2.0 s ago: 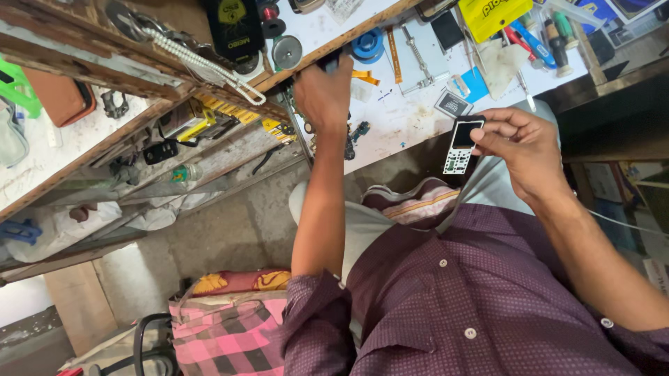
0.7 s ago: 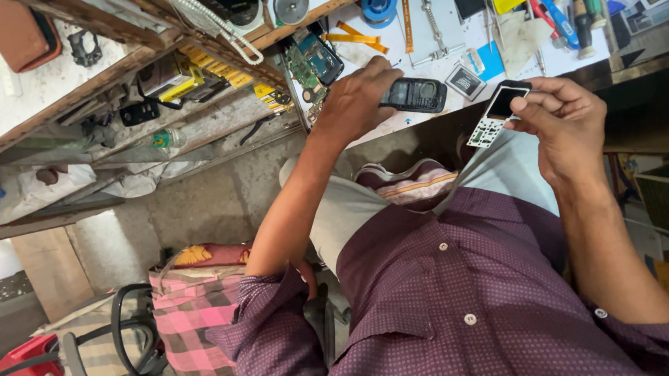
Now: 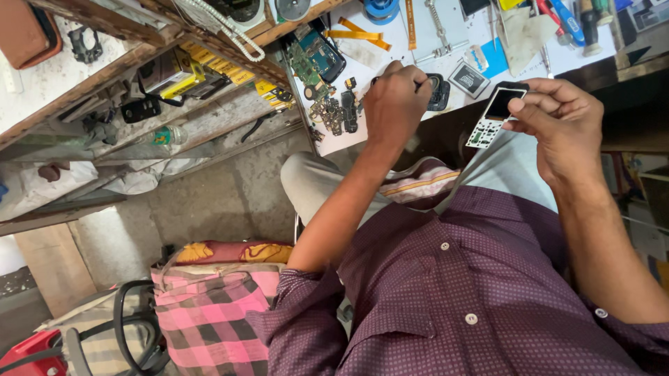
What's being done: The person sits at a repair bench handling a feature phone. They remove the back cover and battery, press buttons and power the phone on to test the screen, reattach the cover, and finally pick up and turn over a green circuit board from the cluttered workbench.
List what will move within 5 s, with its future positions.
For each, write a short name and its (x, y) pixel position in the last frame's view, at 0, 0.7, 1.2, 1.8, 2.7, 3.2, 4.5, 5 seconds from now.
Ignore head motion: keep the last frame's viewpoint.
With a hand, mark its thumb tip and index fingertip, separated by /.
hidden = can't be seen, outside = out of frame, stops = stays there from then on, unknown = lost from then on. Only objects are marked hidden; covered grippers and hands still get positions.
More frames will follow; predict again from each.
white phone circuit board with screen: (495, 116) (491, 117) (495, 116) (489, 105) (464, 135) (464, 127) (468, 113) (469, 116)
black phone rear housing: (420, 92) (407, 92) (409, 86) (423, 102) (437, 99) (445, 102) (459, 112) (463, 115)
left hand: (429, 82)/(422, 84) (352, 48)/(346, 45) (405, 111)/(411, 65) (433, 107)/(428, 91) (418, 110)/(439, 84) (423, 108)/(449, 89) (439, 112)/(457, 86) (464, 132)/(460, 90)
right hand: (517, 102)/(524, 85) (512, 104)/(520, 86) (518, 102)/(526, 85) (513, 86)/(516, 68) (486, 135)/(486, 129) (483, 117)/(490, 102) (483, 90)/(484, 73) (481, 95)/(484, 80)

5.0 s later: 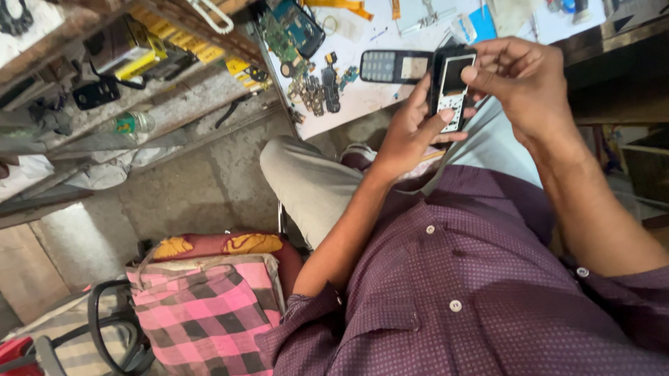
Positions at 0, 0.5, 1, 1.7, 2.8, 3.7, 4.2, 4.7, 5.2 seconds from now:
white phone circuit board with screen: (455, 92) (453, 94) (454, 97) (449, 101) (452, 106) (452, 110) (450, 113) stops
black phone rear housing: (448, 92) (450, 93) (451, 96) (447, 93) (453, 100) (454, 106) (452, 110) (451, 113) (449, 115)
left hand: (450, 110)/(445, 65) (450, 112)/(447, 67) (450, 115)/(448, 71) (445, 112)/(438, 70) (445, 109)/(449, 76) (443, 110)/(455, 83) (445, 114)/(455, 89) (437, 107)/(455, 89) (434, 106)/(452, 90)
right hand: (468, 70)/(470, 53) (466, 78)/(473, 56) (466, 81)/(472, 57) (462, 93)/(476, 67) (472, 94)/(480, 72) (489, 82)/(486, 70) (476, 93)/(480, 78) (471, 93)/(468, 74) (472, 92)/(459, 77)

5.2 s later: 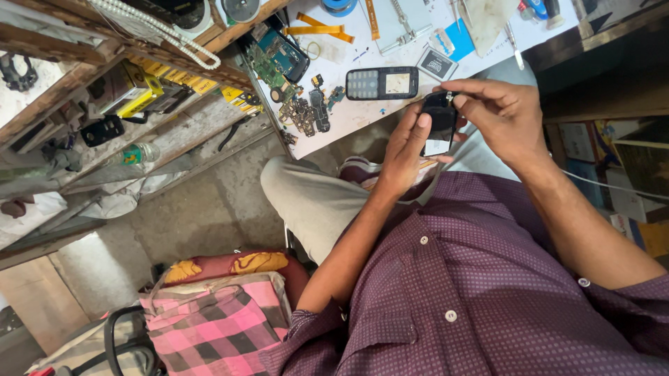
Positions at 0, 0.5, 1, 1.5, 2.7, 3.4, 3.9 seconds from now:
white phone circuit board with screen: (439, 125) (440, 126) (439, 126) (444, 129) (443, 132) (438, 141) (438, 147)
black phone rear housing: (439, 123) (440, 123) (439, 123) (444, 126) (443, 129) (437, 138) (437, 144)
left hand: (423, 116)/(441, 98) (425, 116)/(443, 98) (428, 115)/(443, 99) (438, 119)/(446, 102) (429, 143)/(428, 134) (431, 129)/(428, 111) (428, 127)/(429, 109)
right hand: (458, 100)/(445, 86) (458, 99)/(445, 85) (455, 100)/(446, 88) (458, 97)/(454, 83) (454, 107)/(451, 98) (452, 114)/(445, 105) (451, 115)/(444, 105)

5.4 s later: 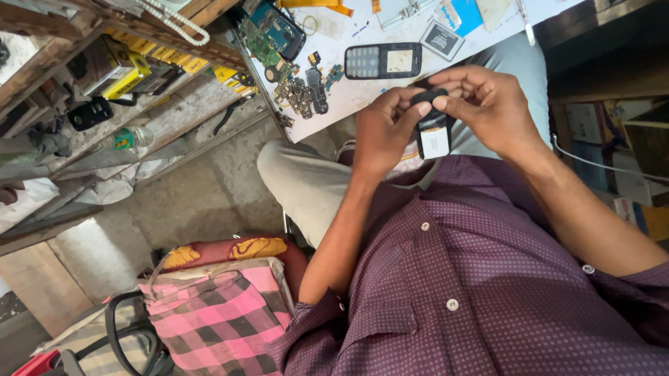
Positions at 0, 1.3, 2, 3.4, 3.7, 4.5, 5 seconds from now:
white phone circuit board with screen: (433, 127) (431, 125) (440, 89) (434, 85) (428, 84) (418, 108) (411, 126)
black phone rear housing: (432, 123) (430, 119) (445, 83) (441, 81) (437, 81) (416, 100) (414, 115)
left hand: (427, 106)/(423, 94) (423, 115)/(420, 84) (430, 113)/(426, 82) (410, 109)/(399, 79) (433, 119)/(422, 82) (407, 107)/(402, 92) (403, 124)/(401, 116)
right hand: (439, 102)/(432, 80) (433, 107)/(426, 77) (454, 85)/(465, 36) (451, 82)/(468, 52) (451, 83)/(465, 56) (432, 109)/(438, 81) (420, 117)/(413, 109)

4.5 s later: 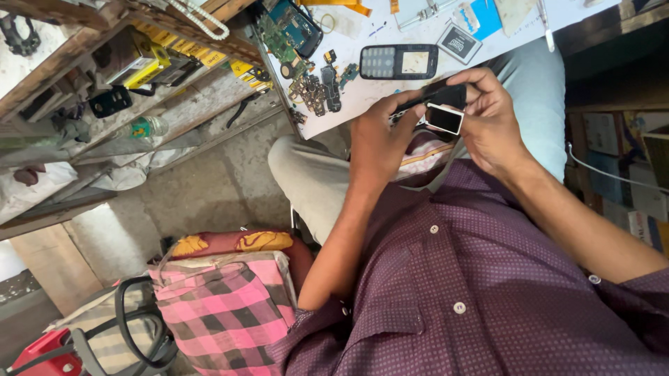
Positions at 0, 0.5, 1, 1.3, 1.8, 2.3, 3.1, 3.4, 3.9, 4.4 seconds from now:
white phone circuit board with screen: (431, 111) (423, 128) (425, 132) (422, 136) (432, 131) (427, 104) (435, 112) (432, 118) (429, 119) (417, 105)
black phone rear housing: (430, 102) (426, 117) (425, 120) (424, 125) (431, 120) (425, 99) (434, 110) (432, 114) (429, 116) (417, 103)
left hand: (420, 109)/(415, 93) (415, 126)/(413, 117) (415, 129)/(413, 121) (415, 138)/(411, 125) (420, 147)/(416, 133) (413, 130)/(408, 108) (427, 128)/(423, 105) (423, 108)/(427, 96) (422, 110)/(422, 98) (437, 117)/(413, 89)
right hand: (445, 111)/(453, 84) (433, 119)/(426, 111) (433, 120)/(429, 113) (433, 118)/(427, 115) (440, 109)/(440, 99) (462, 70)/(447, 71) (446, 85)/(448, 65) (437, 91)/(437, 73) (438, 98)/(432, 75) (425, 78)/(422, 65)

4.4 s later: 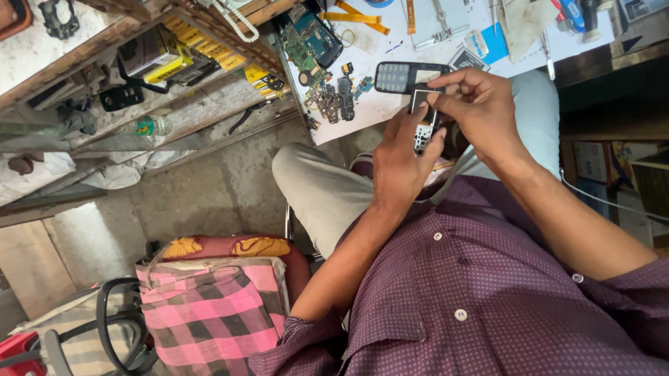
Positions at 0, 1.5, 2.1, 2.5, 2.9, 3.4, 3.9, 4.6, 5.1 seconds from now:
white phone circuit board with screen: (424, 121) hidden hidden hidden hidden hidden (398, 105) (418, 101) (418, 108)
black phone rear housing: (424, 119) (387, 130) (395, 123) (409, 113) (415, 112) (413, 113) (402, 102) (418, 98) (416, 105)
gray phone battery: (467, 62) (469, 66) (475, 70) (440, 102) (418, 121) (414, 125) (413, 113) hidden hidden
left hand: (443, 133)/(422, 105) (374, 134)/(387, 123) (372, 130)/(398, 114) (389, 121)/(407, 113) (392, 115)/(420, 104) (391, 117)/(411, 109) (400, 116)/(393, 101) (411, 117)/(403, 100) (417, 120)/(410, 103)
right hand: (433, 97)/(430, 85) (485, 88)/(468, 53) (492, 83)/(466, 58) (443, 137)/(448, 105) (433, 136)/(420, 122) (424, 144)/(418, 127) (406, 149)/(415, 91) (421, 117)/(420, 95) (424, 118)/(423, 106)

